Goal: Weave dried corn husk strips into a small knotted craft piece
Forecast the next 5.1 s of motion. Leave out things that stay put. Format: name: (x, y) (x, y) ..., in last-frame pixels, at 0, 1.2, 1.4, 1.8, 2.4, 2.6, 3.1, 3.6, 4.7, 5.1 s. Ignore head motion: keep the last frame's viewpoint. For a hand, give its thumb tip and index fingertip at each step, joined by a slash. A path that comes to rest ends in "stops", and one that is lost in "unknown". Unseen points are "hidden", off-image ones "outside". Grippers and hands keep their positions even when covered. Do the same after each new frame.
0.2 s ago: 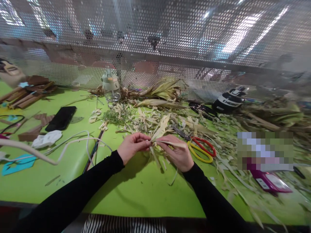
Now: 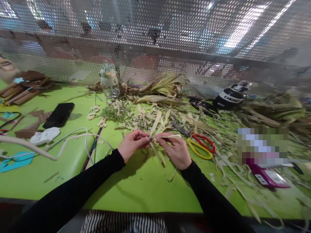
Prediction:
knotted corn husk strips: (153, 138) (156, 140) (149, 140) (150, 144) (150, 142) (152, 142) (151, 143) (147, 140) (151, 139) (150, 141)
left hand: (152, 138)/(147, 137) (154, 141)/(153, 138) (150, 135)/(144, 136) (155, 143)/(148, 141) (152, 142)/(146, 139) (152, 144)/(146, 140) (156, 146)/(149, 143) (149, 139)/(146, 137) (153, 142)/(146, 141) (153, 144)/(148, 144)
right hand: (158, 139)/(155, 138) (162, 138)/(161, 137) (151, 150)/(147, 150) (148, 149)/(147, 142) (154, 142)/(153, 143) (154, 140)/(155, 140) (153, 139)/(155, 143) (150, 147)/(148, 143) (153, 140)/(154, 143) (152, 144)/(150, 142)

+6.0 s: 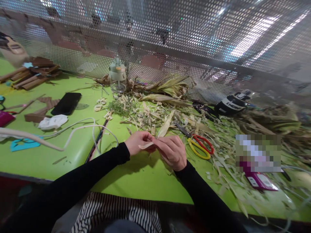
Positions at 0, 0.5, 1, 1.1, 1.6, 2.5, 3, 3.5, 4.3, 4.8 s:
left hand: (162, 145)/(154, 142) (158, 135)/(156, 140) (159, 137)/(156, 143) (158, 137)/(156, 142) (155, 137)/(155, 141) (159, 146)/(155, 141) (158, 144)/(155, 140) (161, 144)/(156, 141) stops
right hand: (158, 144)/(151, 139) (159, 138)/(158, 133) (163, 140)/(158, 139) (162, 140)/(158, 140) (159, 141)/(159, 143) (159, 142)/(160, 145) (162, 143)/(158, 144) (162, 139)/(162, 139) (163, 142)/(162, 145) (164, 140)/(162, 144)

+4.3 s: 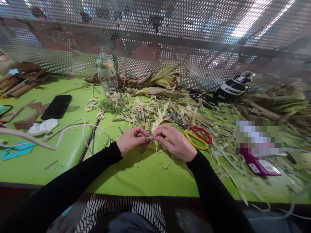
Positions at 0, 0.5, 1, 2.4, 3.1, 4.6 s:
knotted corn husk strips: (151, 137) (151, 136) (151, 135) (147, 129) (149, 130) (150, 132)
left hand: (153, 139)/(147, 136) (153, 137)/(147, 136) (153, 138)/(147, 136) (148, 131)/(147, 124) (150, 130)/(145, 129) (152, 133)/(149, 134)
right hand: (155, 136)/(155, 139) (156, 134)/(155, 138) (154, 133)/(154, 136) (145, 145)/(141, 146) (158, 130)/(160, 135) (151, 131)/(151, 135)

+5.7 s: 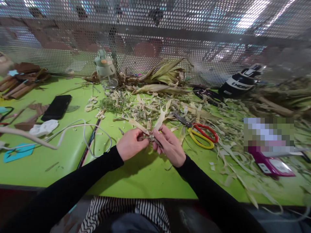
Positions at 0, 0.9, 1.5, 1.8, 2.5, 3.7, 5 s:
left hand: (150, 140)/(151, 137) (156, 148)/(152, 150) (153, 138)/(152, 136) (153, 136)/(152, 137) (156, 142)/(151, 144) (150, 131)/(144, 132) (151, 141)/(147, 134)
right hand: (155, 130)/(153, 135) (154, 132)/(155, 138) (157, 128)/(156, 135) (158, 131)/(159, 137) (157, 134)/(159, 140) (148, 138)/(149, 133) (152, 139)/(154, 135)

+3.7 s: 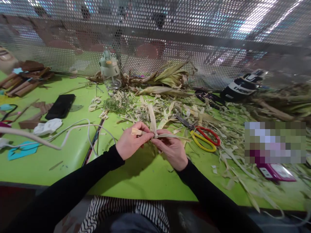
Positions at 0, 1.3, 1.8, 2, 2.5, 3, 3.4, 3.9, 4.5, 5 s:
knotted corn husk strips: (155, 135) (157, 139) (156, 137) (155, 138) (154, 137) (154, 137) (153, 135) (153, 134) (150, 130) (150, 135)
left hand: (154, 133)/(148, 134) (157, 143)/(152, 135) (157, 138)/(153, 139) (155, 140)/(153, 139) (159, 138)/(152, 137) (157, 135)/(151, 137) (153, 134)/(151, 135) (154, 135)/(151, 134) (148, 129)/(149, 129) (152, 132)/(149, 134)
right hand: (153, 140)/(153, 135) (157, 140)/(158, 136) (158, 137)/(161, 136) (158, 137)/(161, 136) (158, 138)/(159, 137) (158, 134)/(160, 139) (152, 138)/(154, 137) (158, 133)/(157, 138) (152, 137)/(153, 149) (151, 149)/(163, 158)

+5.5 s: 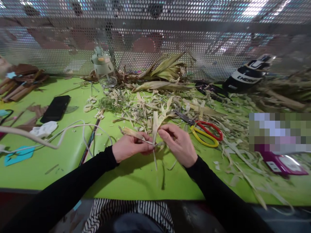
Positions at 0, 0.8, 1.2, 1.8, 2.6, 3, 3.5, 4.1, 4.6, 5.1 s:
knotted corn husk strips: (154, 144) (155, 146) (151, 136) (150, 135) (146, 130) (147, 129) (149, 131) (150, 130) (167, 121) (157, 128)
left hand: (155, 146)/(151, 142) (155, 150)/(154, 147) (150, 138)/(150, 136) (148, 136)/(148, 134) (148, 132)/(148, 135) (146, 130)/(144, 133) (147, 135)/(147, 137) (148, 132)/(146, 130) (142, 126)/(142, 125) (149, 130)/(150, 135)
right hand: (158, 132)/(160, 139) (158, 131)/(158, 138) (159, 135)/(158, 133) (149, 144)/(151, 146) (147, 151)/(149, 157) (152, 132)/(152, 134) (150, 129)/(152, 138) (150, 127)/(150, 127) (164, 120)/(169, 125) (154, 127)/(158, 135)

